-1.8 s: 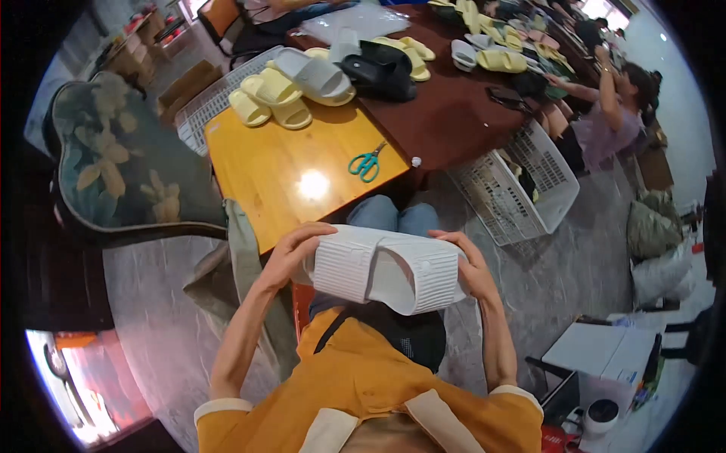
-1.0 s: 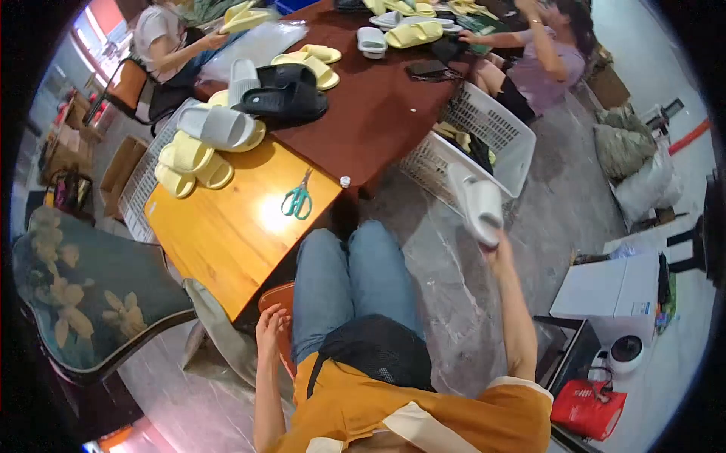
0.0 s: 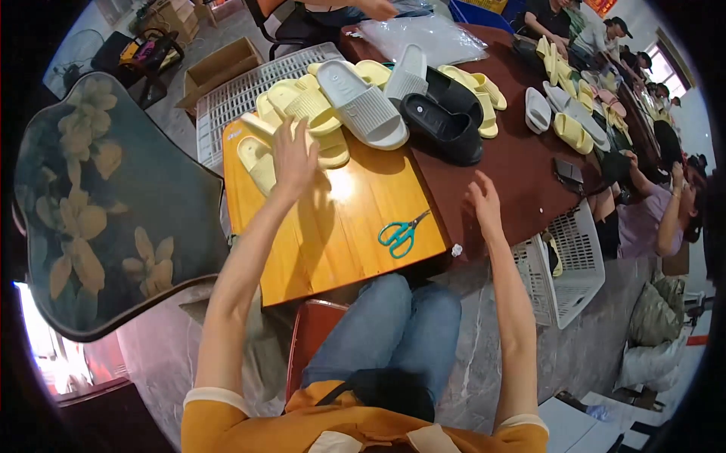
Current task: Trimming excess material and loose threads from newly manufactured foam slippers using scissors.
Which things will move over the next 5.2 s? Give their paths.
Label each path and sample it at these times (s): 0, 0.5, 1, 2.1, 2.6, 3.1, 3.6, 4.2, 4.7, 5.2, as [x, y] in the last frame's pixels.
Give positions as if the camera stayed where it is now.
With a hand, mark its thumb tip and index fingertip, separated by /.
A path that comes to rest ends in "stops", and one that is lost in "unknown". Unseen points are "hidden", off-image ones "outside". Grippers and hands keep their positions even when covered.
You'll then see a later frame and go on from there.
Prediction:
teal-handled scissors: [402, 234] [402, 234] [402, 234] [410, 226] [413, 234] [414, 258] [430, 327] [420, 329] [422, 338] [411, 349]
black slipper: [441, 128] [428, 121] [317, 172] [337, 252] [317, 233] [329, 226] [361, 318] [363, 313] [363, 330] [363, 336]
black slipper: [454, 96] [454, 96] [454, 96] [454, 96] [376, 216] [381, 217] [408, 316] [409, 336] stops
light grey slipper: [361, 104] [359, 107] [309, 212] [284, 265] stops
left hand: [318, 143]/[305, 118] [342, 120]/[336, 110] [284, 193]/[284, 192] [284, 260]/[275, 234] [352, 270]/[354, 243] [380, 235]/[367, 224] [398, 319]/[393, 306] [386, 301]/[380, 291] [392, 296]/[391, 296] [384, 298]/[386, 297]
right hand: [472, 185]/[474, 175] [459, 132]/[466, 123] [354, 184]/[361, 182] [411, 242]/[412, 225] [422, 248]/[422, 236] [411, 271]/[419, 249] [417, 330]/[433, 307] [408, 331]/[427, 312] [407, 336]/[431, 315] [411, 353]/[427, 334]

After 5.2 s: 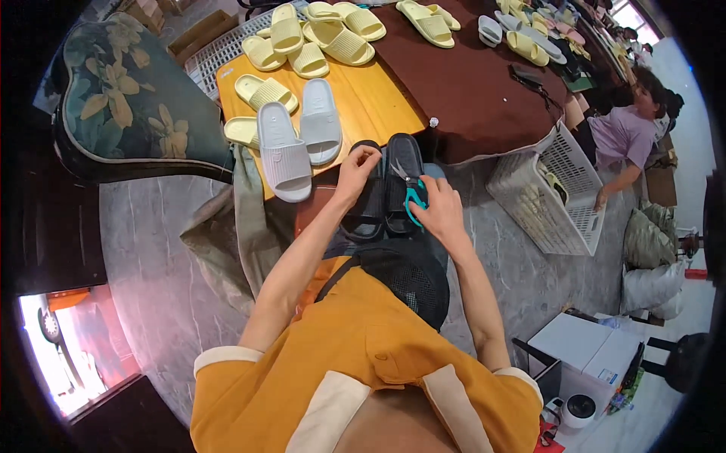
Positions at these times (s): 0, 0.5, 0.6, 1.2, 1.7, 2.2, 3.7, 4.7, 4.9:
teal-handled scissors: [412, 191] [411, 184] [415, 172] [380, 121] [382, 116] stops
black slipper: [364, 198] [363, 196] [369, 190] [369, 190] [368, 188] [366, 190] [357, 188] [357, 181] [358, 182]
left hand: [378, 154]/[379, 156] [360, 152]/[363, 153] [355, 147]/[359, 148] [341, 164]/[345, 164] [323, 155]/[329, 153] [236, 194]/[239, 193] [296, 206]/[294, 189] [400, 199]/[399, 189] [401, 198]/[400, 189]
right hand: [413, 203]/[423, 179] [410, 190]/[416, 171] [413, 180]/[420, 161] [378, 133]/[381, 127] [352, 175]/[358, 181] [363, 197]/[372, 184] [383, 195]/[391, 180] [370, 153]/[370, 150] [370, 156]/[371, 155]

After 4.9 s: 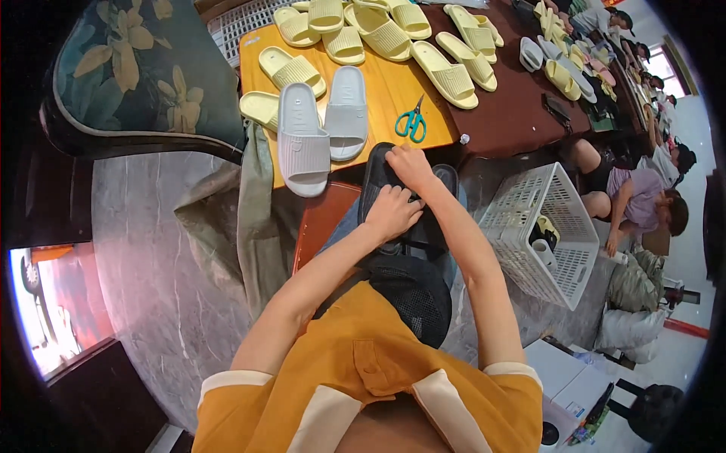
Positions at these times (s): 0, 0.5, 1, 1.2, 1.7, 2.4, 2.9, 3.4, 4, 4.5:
black slipper: [380, 189] [380, 188] [383, 183] [386, 182] [384, 186] [387, 187] [387, 219] [381, 224] [424, 205] [447, 202]
black slipper: [437, 210] [437, 210] [437, 210] [437, 210] [437, 210] [473, 217] [472, 253] [448, 244] [455, 242] [467, 238]
light grey slipper: [303, 139] [303, 139] [303, 139] [303, 139] [303, 139] [303, 139] [303, 139] [303, 139] [300, 112] [332, 135]
light grey slipper: [346, 113] [346, 113] [346, 113] [346, 113] [346, 113] [346, 113] [346, 113] [346, 113] [350, 114] [382, 125]
left hand: [420, 213]/[421, 203] [419, 214]/[419, 205] [418, 216]/[419, 206] [418, 217]/[419, 207] [416, 214]/[420, 200] [347, 207]/[351, 178] [340, 203]/[366, 189] [358, 188]/[380, 187] [324, 124]/[340, 96] [354, 123]/[350, 118]
right hand: [393, 161]/[395, 160] [394, 152]/[397, 152] [477, 134]/[480, 138] [467, 138]/[471, 138] [458, 179]/[457, 177] [491, 250]/[497, 232] [514, 256]/[508, 231] [472, 231]/[463, 210] [477, 248]/[470, 237] [473, 261]/[465, 252]

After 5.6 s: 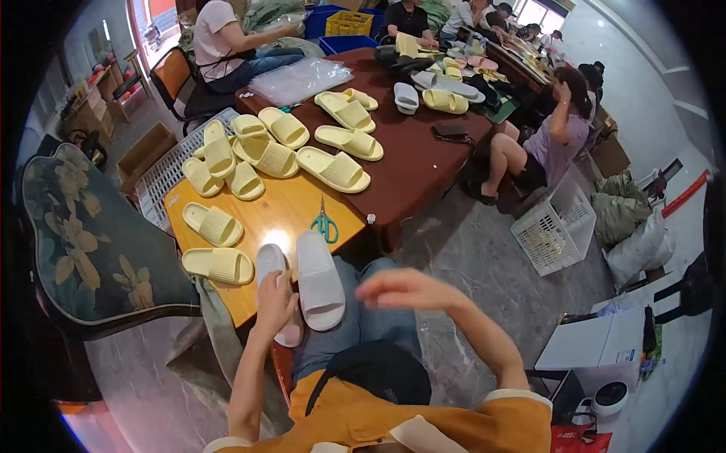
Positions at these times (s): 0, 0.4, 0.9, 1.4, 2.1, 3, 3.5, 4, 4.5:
light grey slipper: [277, 292] [278, 298] [278, 298] [273, 296] [312, 297] [317, 298] [316, 300] [321, 295] [319, 293]
light grey slipper: [320, 280] [320, 280] [320, 280] [320, 280] [361, 279] [374, 297] stops
left hand: [296, 294]/[293, 277] outside unknown
right hand: [384, 303]/[367, 294] outside outside [346, 306]/[337, 276] [382, 303]/[383, 268] [328, 263]/[327, 260] [325, 267]/[326, 265] [335, 246]/[336, 245] [379, 212]/[383, 212]

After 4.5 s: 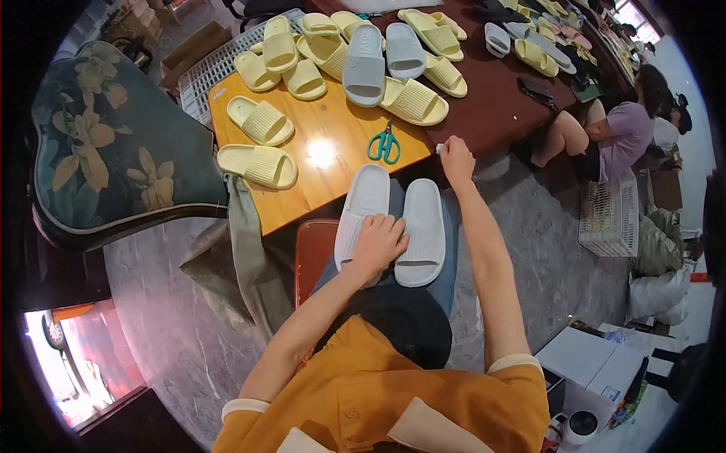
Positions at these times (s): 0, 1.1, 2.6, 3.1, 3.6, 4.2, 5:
teal-handled scissors: [385, 143] [385, 143] [374, 136] [389, 217] [438, 259] [437, 257] [415, 255]
left hand: [406, 238]/[402, 225] [342, 262]/[330, 235] [365, 131]/[359, 133] [370, 220]/[370, 214] [421, 292]/[425, 266] [434, 293]/[431, 279] [393, 198]/[389, 197]
right hand: [445, 144]/[449, 145] [453, 249]/[457, 236] [449, 260]/[449, 248] [422, 228]/[413, 215] [438, 258]/[433, 247] [431, 271]/[438, 241] [420, 236]/[397, 249]

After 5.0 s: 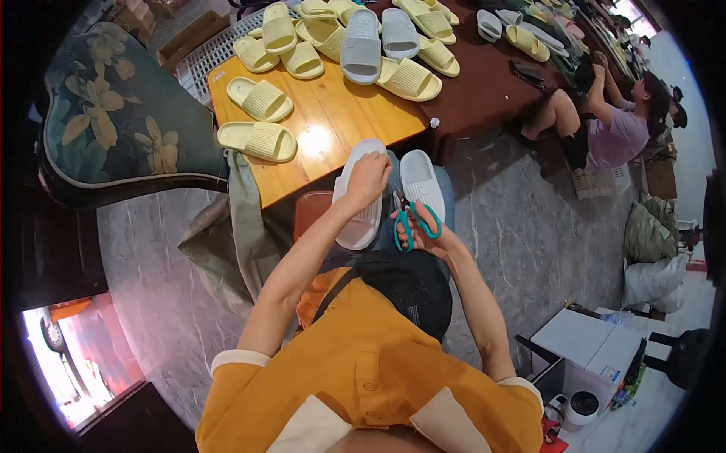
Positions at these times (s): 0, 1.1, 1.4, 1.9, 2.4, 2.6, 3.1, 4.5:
teal-handled scissors: [413, 221] [373, 197] [378, 201] [386, 204] [352, 160] [349, 152] [330, 156] [380, 118]
pale yellow slipper: [258, 140] [258, 140] [258, 140] [293, 159] [270, 160] stops
pale yellow slipper: [260, 99] [260, 99] [260, 99] [260, 99] [287, 120] [292, 124] [297, 127] [297, 127]
left hand: [389, 168]/[386, 167] [201, 207]/[205, 207] [248, 188]/[238, 169] [296, 161]/[295, 144] [321, 159]/[320, 155] [319, 160]/[317, 159] [313, 161]/[311, 159] [333, 222]/[325, 198]
right hand: [417, 201]/[394, 216] [375, 203]/[372, 177] [382, 207]/[378, 179] [387, 209]/[388, 186] [354, 173]/[363, 153] [362, 154]/[360, 143] [341, 154]/[340, 149] [426, 227]/[444, 198]

